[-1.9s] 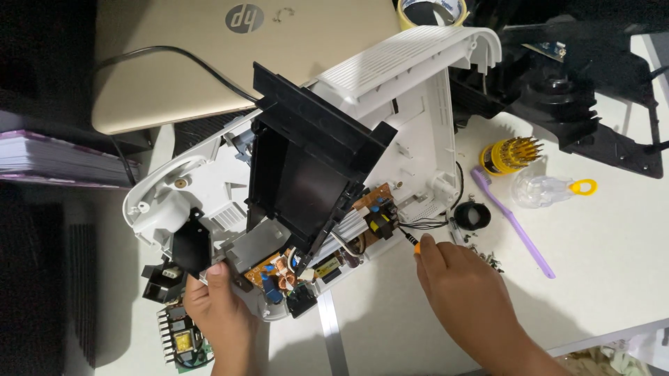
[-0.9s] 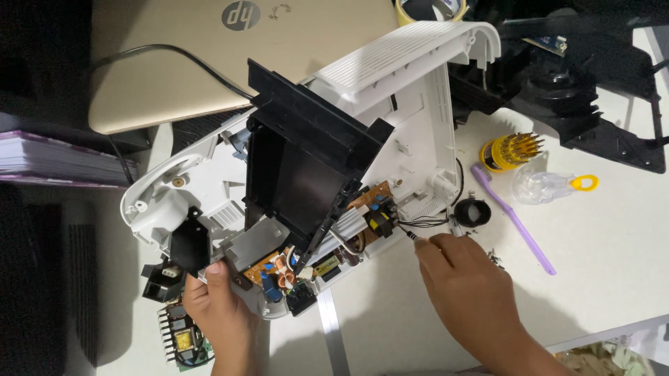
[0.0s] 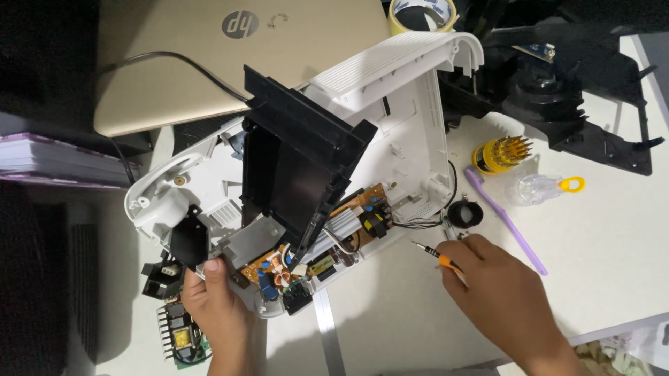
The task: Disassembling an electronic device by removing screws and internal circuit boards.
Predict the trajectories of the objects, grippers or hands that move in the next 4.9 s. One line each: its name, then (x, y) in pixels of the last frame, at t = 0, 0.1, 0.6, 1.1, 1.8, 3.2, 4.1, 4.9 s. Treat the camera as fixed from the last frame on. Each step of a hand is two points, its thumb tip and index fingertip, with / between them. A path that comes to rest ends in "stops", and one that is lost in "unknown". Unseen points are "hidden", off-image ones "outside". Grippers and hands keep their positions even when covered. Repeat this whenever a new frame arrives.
white projector casing with circuit board and black panel: (309, 185) (307, 184) (284, 166) (280, 165) (282, 171) (286, 170) (284, 158) (294, 161)
orange and black screwdriver: (445, 261) (450, 262) (505, 267) (502, 252) (513, 256) (518, 227) hidden hidden
clear pen with black cap: (448, 230) (448, 230) (448, 230) (448, 230) (448, 230) (519, 221) (650, 328) (650, 328)
left hand: (211, 260)/(213, 239) (210, 256)/(221, 257) (205, 252)/(213, 250) (206, 250)/(212, 242) (211, 252)/(213, 239) (202, 244)/(211, 253) (192, 243)/(203, 247) (196, 246)/(206, 239)
right hand: (451, 269)/(444, 256) (455, 270)/(449, 258) (501, 278)/(487, 246) (497, 255)/(489, 241) (493, 252)/(486, 237) (494, 231)/(494, 215) (461, 214)/(457, 194) (418, 215)/(429, 211)

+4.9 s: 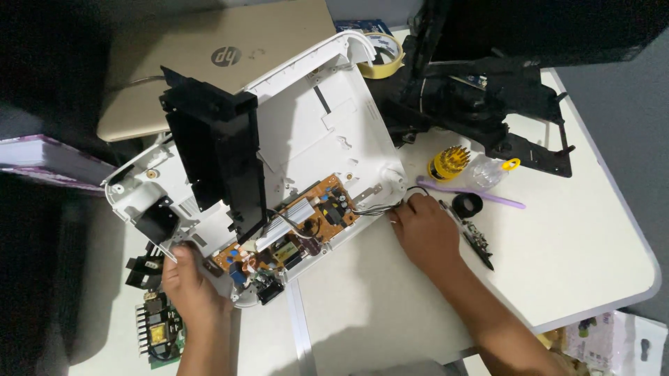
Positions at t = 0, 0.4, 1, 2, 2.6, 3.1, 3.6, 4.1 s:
white projector casing with circuit board and black panel: (266, 173) (265, 173) (253, 169) (287, 188) (306, 192) (309, 191) (313, 192) (314, 189)
orange and black screwdriver: hidden hidden hidden (459, 247) (405, 282) (361, 312) (409, 238) (370, 287)
short black cable: (418, 188) (422, 196) (458, 211) (455, 211) (440, 225) stops
left hand: (180, 250)/(191, 247) (181, 249)/(191, 242) (175, 254)/(185, 236) (197, 238)/(208, 233) (210, 248)/(214, 235) stops
right hand: (392, 217)/(402, 213) (408, 232)/(404, 222) (456, 241)/(450, 238) (441, 240)/(447, 233) (364, 327)/(340, 315) (347, 317)/(329, 303) (403, 245)/(423, 225) (373, 302)/(378, 282)

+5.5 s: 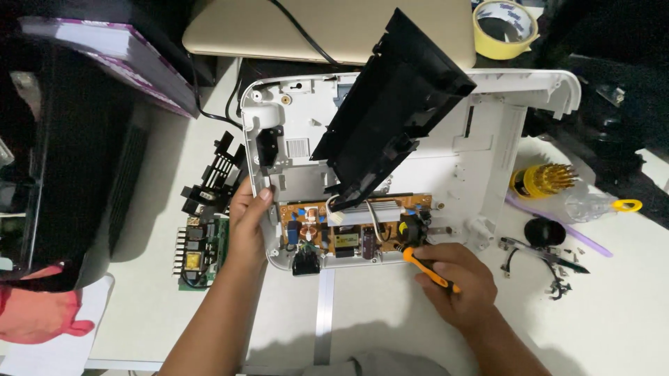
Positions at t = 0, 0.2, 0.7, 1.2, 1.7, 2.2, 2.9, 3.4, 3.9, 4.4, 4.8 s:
white projector casing with circuit board and black panel: (391, 169) (387, 168) (386, 169) (389, 169) (397, 169) (396, 172) (366, 168) (395, 168) stops
orange and black screwdriver: (424, 267) (480, 267) (477, 241) (466, 237) (430, 275) (451, 305) (401, 267) stops
left hand: (271, 193)/(275, 178) (269, 193)/(274, 174) (270, 192)/(275, 175) (270, 192)/(276, 174) (273, 189)/(278, 163) (273, 192)/(277, 167) (263, 189)/(266, 167) (320, 247)/(311, 210) (330, 222)/(324, 209) (333, 226)/(326, 206) (326, 230)/(318, 207)
right hand: (422, 277)/(437, 268) (489, 284)/(518, 277) (478, 258)/(505, 253) (469, 249)/(489, 246) (430, 296)/(446, 284) (467, 310)/(472, 281) (525, 236)/(523, 228) (411, 249)/(421, 209) (414, 235)/(410, 218) (410, 246)/(402, 217) (420, 241)/(418, 213)

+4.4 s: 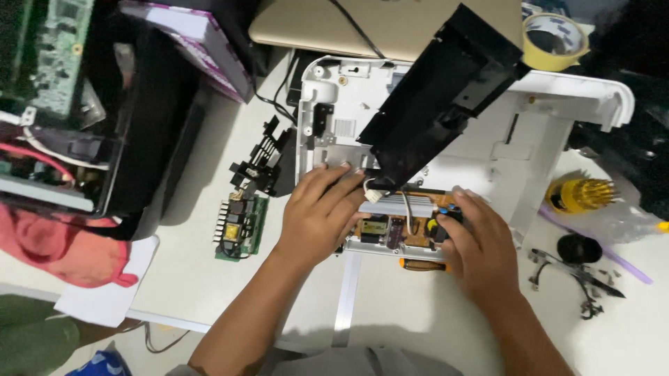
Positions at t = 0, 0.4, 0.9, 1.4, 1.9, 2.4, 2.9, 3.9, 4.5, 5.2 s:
orange and black screwdriver: (425, 265) (425, 265) (425, 265) (409, 282) (408, 300) (380, 275) (380, 274) (382, 275) (368, 261) (369, 273)
left hand: (372, 212)/(366, 193) (366, 213)/(361, 191) (330, 183)/(301, 139) (312, 167)/(323, 172) (313, 171)/(324, 162) stops
right hand: (443, 241)/(438, 212) (454, 238)/(454, 211) (440, 273)/(439, 275) (414, 285)/(419, 278) (411, 319)/(431, 308) (383, 298)/(387, 285) (398, 295)/(382, 270) (401, 291)/(393, 273) (367, 289)/(366, 269) (358, 299)/(364, 266)

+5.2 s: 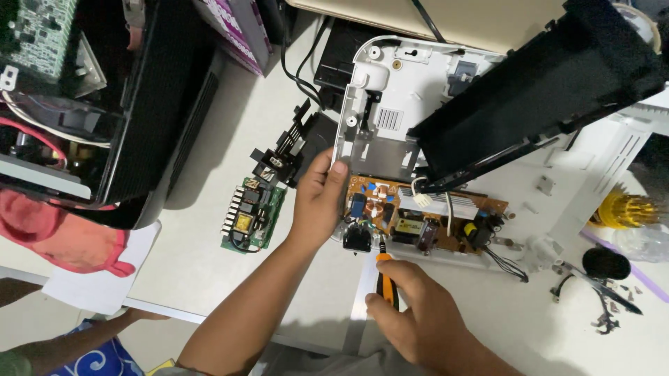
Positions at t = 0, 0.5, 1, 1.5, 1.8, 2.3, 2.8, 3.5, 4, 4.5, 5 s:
orange and black screwdriver: (386, 274) (388, 274) (388, 276) (396, 287) (402, 285) (397, 291) (410, 286) (491, 317) (478, 316) (478, 290) (478, 322)
left hand: (341, 164)/(351, 151) (340, 163)/(351, 149) (342, 163)/(350, 151) (397, 324)/(408, 264) (399, 285)/(409, 261) (402, 291)/(409, 263) (391, 297)/(394, 245) (386, 228)/(364, 245) (392, 225)/(367, 247) (389, 237)/(366, 248) (412, 283)/(409, 285)
right hand: (374, 303)/(381, 266) (385, 305)/(388, 310) (391, 305)/(388, 311) (394, 304)/(393, 317) (411, 310)/(407, 314) (397, 310)/(396, 321) (411, 316)/(429, 326) (510, 353)/(532, 359) (496, 342)/(513, 348) (510, 306)/(528, 306) (498, 353)/(508, 351)

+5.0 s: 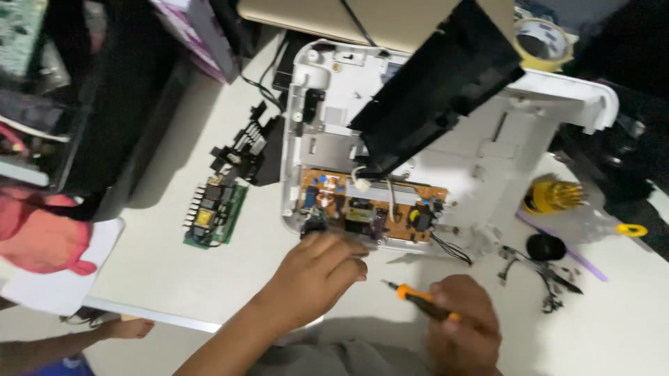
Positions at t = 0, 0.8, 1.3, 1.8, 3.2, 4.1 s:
white projector casing with circuit board and black panel: (420, 153) (420, 153) (420, 153) (420, 153) (416, 140) (442, 30)
orange and black screwdriver: (420, 301) (483, 344) (398, 289) (384, 293) (636, 191) (613, 100)
left hand: (361, 268)/(358, 270) (432, 255)/(431, 259) (310, 234)/(300, 218) (308, 254)/(283, 184) (307, 288)/(270, 230) (336, 150)/(299, 79)
right hand: (438, 329)/(445, 324) outside/(515, 342) (410, 303)/(428, 304) (387, 307)/(385, 286) (578, 188)/(613, 190) (580, 79)/(613, 68)

